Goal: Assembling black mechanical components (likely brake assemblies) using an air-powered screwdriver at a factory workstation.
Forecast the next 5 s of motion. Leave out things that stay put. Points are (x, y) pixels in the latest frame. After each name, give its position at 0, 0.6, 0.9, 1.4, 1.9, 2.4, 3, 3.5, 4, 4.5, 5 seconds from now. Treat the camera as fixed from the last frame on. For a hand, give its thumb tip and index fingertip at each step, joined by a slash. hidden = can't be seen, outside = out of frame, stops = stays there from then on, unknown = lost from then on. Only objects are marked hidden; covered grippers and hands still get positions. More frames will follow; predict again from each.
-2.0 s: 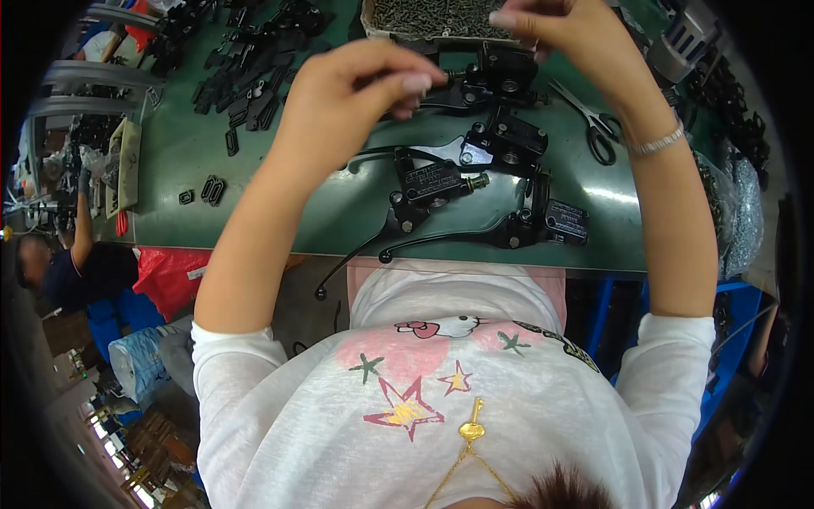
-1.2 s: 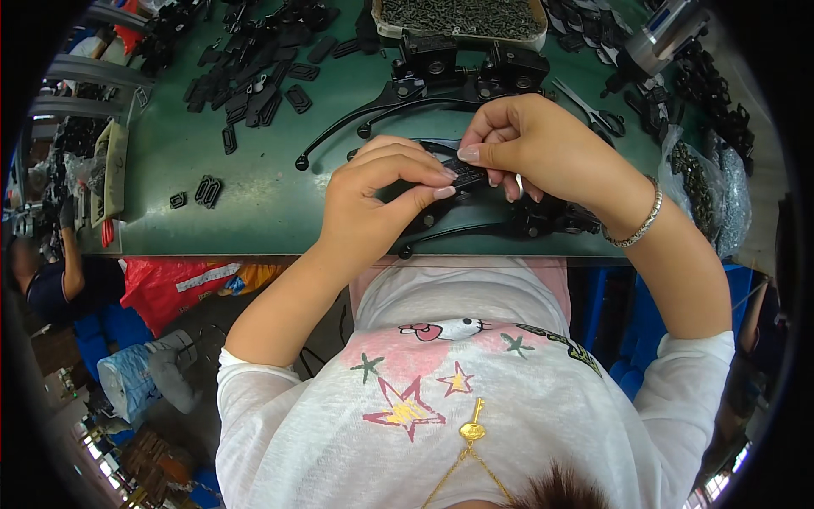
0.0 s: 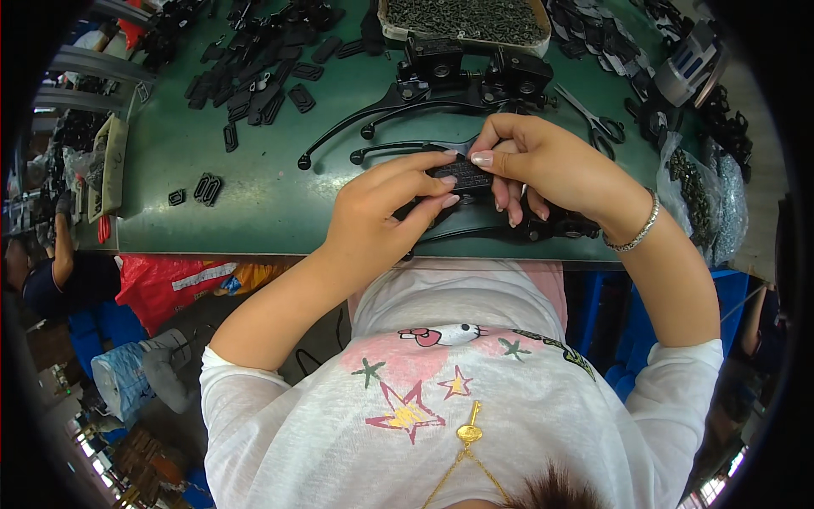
air-powered screwdriver: (687, 66) (687, 66) (687, 66) (687, 66) (687, 66) (687, 66) (687, 66) (687, 66) (687, 66) (687, 66) (668, 59)
black brake lever assembly: (537, 227) (537, 227) (537, 227) (537, 227) (537, 227) (537, 227) (537, 227) (554, 217) (559, 216) (555, 219) (563, 225)
left hand: (445, 202)/(443, 185) (444, 206)/(441, 190) (442, 211)/(440, 192) (431, 97)/(431, 76) (472, 39)/(472, 31) (475, 13)/(466, 10) (558, 215)/(571, 204) (560, 219)/(568, 204) (558, 220)/(565, 201) (553, 229)/(559, 215) (556, 236)/(558, 221)
right hand: (478, 157)/(480, 162) (477, 165)/(479, 169) (475, 165)/(480, 168) (514, 47)/(517, 46) (502, 16)/(501, 5) (559, 43)/(549, 35) (585, 212)/(592, 207) (586, 198)/(580, 195) (587, 197)/(584, 202) (584, 206)/(583, 208) (683, 50)/(658, 24)

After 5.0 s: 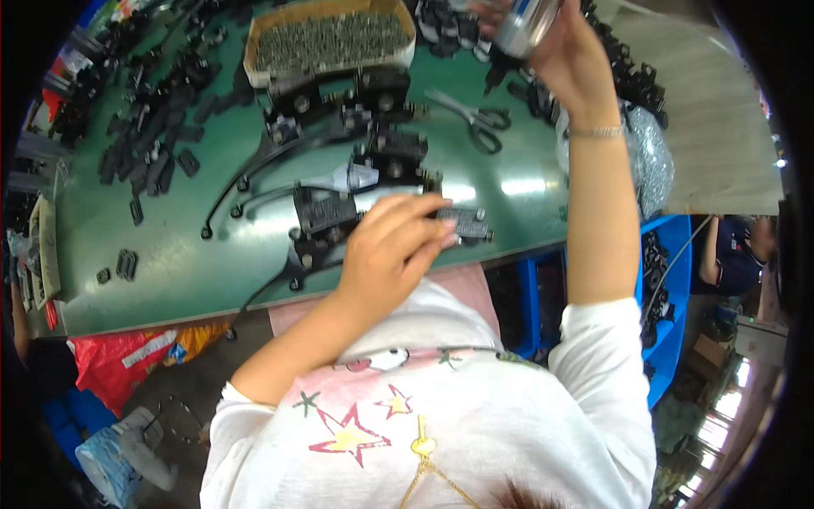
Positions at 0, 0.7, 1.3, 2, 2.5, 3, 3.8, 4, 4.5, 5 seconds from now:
air-powered screwdriver: (524, 28) (555, 178) (533, 179) (509, 176) (502, 178) (493, 180) (508, 186) (496, 185) (460, 203) (445, 193)
left hand: (444, 244)/(442, 229) (443, 249)/(450, 231) (447, 249)/(453, 231) (447, 250)/(450, 236) (448, 252)/(452, 237) (445, 247)/(451, 234) (453, 249)/(450, 201) (452, 251)/(448, 202) (458, 251)/(451, 194) (458, 251)/(455, 219)
right hand: (551, 15)/outside (656, 173)/(641, 96) (637, 173)/(625, 108) (618, 172)/(589, 113) (591, 134)/(578, 106) (610, 150)/(578, 92) (638, 179)/(615, 104) (628, 183)/(601, 106) (569, 200)/(532, 129) (550, 154)/(521, 111)

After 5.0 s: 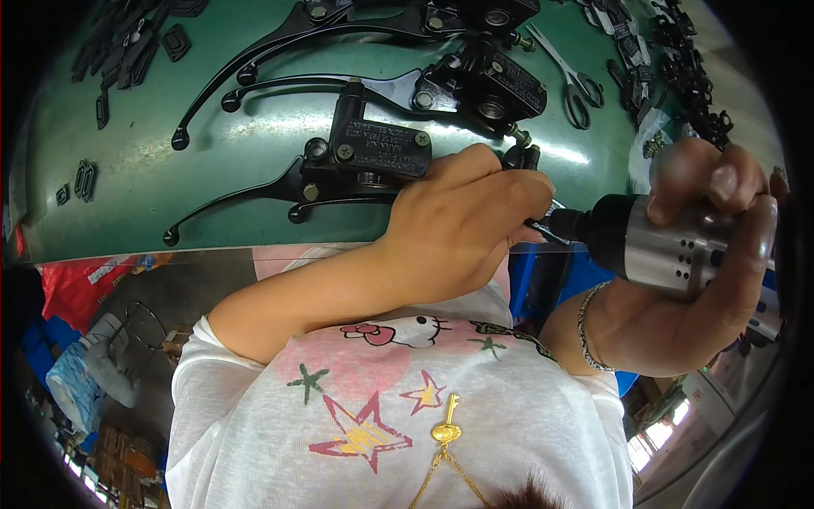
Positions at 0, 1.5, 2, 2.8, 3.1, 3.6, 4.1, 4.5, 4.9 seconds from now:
air-powered screwdriver: (668, 248) (659, 189) (614, 210) (633, 203) (628, 209) (623, 201) (558, 188) (518, 165) (561, 298)
black brake lever assembly: (350, 165) (406, 198) (408, 198) (405, 202) (403, 203) (394, 205) (397, 205) (394, 205) (407, 202)
left hand: (523, 232)/(545, 200) (406, 217)/(408, 193) (407, 219)/(409, 197) (408, 225)/(404, 204) (411, 231)/(406, 211) (422, 227)/(421, 153) (421, 228)/(410, 150) (424, 225)/(416, 155) (427, 224)/(424, 170)

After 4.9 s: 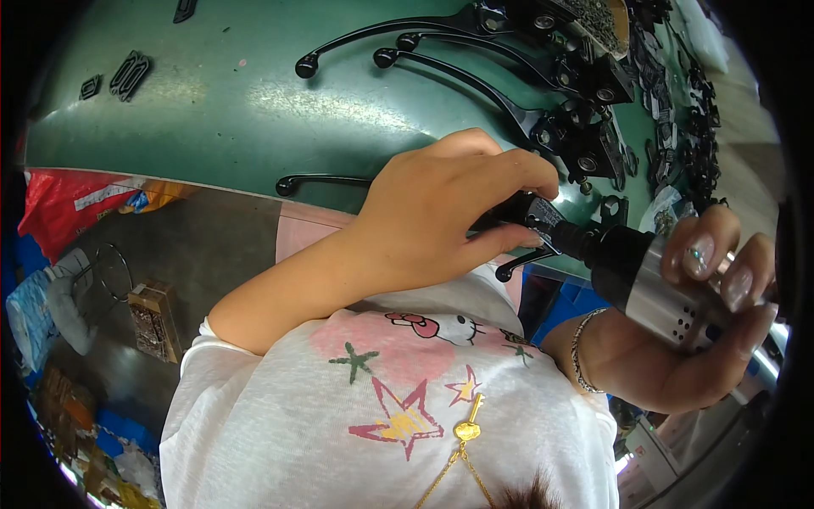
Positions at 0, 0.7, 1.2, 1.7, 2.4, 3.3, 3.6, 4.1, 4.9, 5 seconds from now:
air-powered screwdriver: (668, 290) (671, 271) (725, 229) (714, 197) (708, 192) (703, 189) (711, 207) (708, 163) (713, 183) (711, 176)
left hand: (517, 236)/(541, 193) (511, 234)/(535, 203) (560, 158)/(583, 146) (562, 145)/(580, 134) (562, 151)/(578, 140) (559, 155)/(574, 142) (562, 152)/(576, 140) (560, 153)/(600, 107) (564, 158)/(603, 117) (565, 159)/(603, 118)
right hand: (754, 358)/(731, 325) (761, 226)/(743, 208) (768, 240)/(769, 216) (758, 208)/(752, 181) (754, 205)/(741, 185) (753, 192)/(735, 173) (770, 217)/(753, 185) (776, 224)/(763, 184) (777, 218)/(760, 180) (772, 209)/(755, 174)

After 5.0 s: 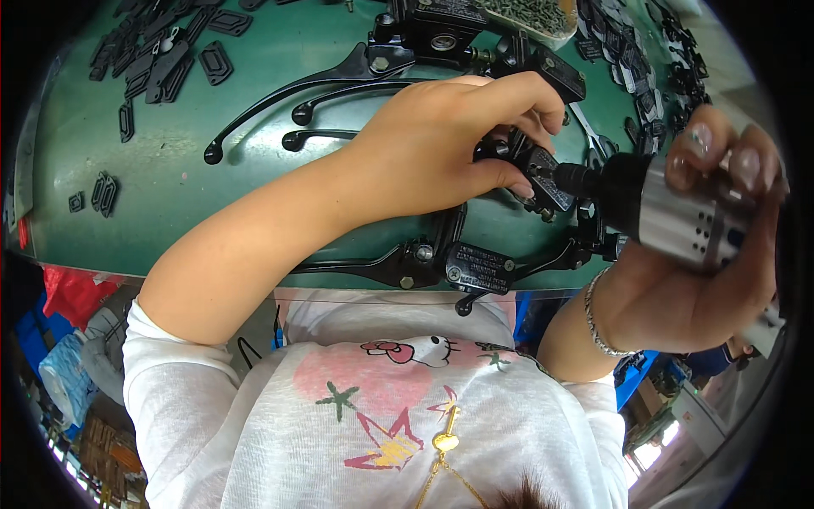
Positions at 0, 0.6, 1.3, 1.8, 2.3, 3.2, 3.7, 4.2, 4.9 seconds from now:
air-powered screwdriver: (672, 214) (676, 180) (731, 178) (711, 97) (697, 89) (692, 79) (688, 76) (687, 72) (685, 65)
black brake lever assembly: (515, 163) (519, 163) (546, 185) stops
black brake lever assembly: (534, 66) (534, 66) (541, 84) stops
left hand: (513, 183)/(546, 128) (514, 190)/(544, 145) (538, 81)/(540, 59) (532, 94)/(536, 75) (536, 95)/(541, 79) (538, 97)/(544, 81) (534, 96)/(539, 80) (538, 108)/(539, 70) (537, 106)/(533, 54)
right hand: (771, 255)/(746, 206) (746, 128)/(707, 86) unknown

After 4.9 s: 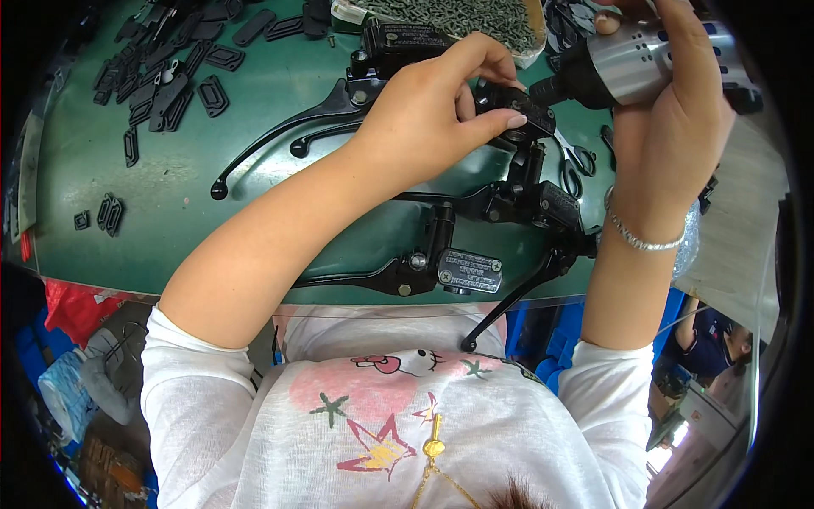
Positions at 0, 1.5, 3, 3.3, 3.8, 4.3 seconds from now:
air-powered screwdriver: (636, 67) (673, 109) (576, 42) (571, 50) (559, 41) (563, 53)
black brake lever assembly: (509, 109) (523, 130) stops
black brake lever assembly: (379, 66) (426, 69) (407, 128) stops
left hand: (508, 126)/(502, 77) (462, 80)/(478, 43) (397, 134)/(403, 117) (399, 135)/(406, 117) (401, 137)/(408, 117) (404, 140)/(406, 120)

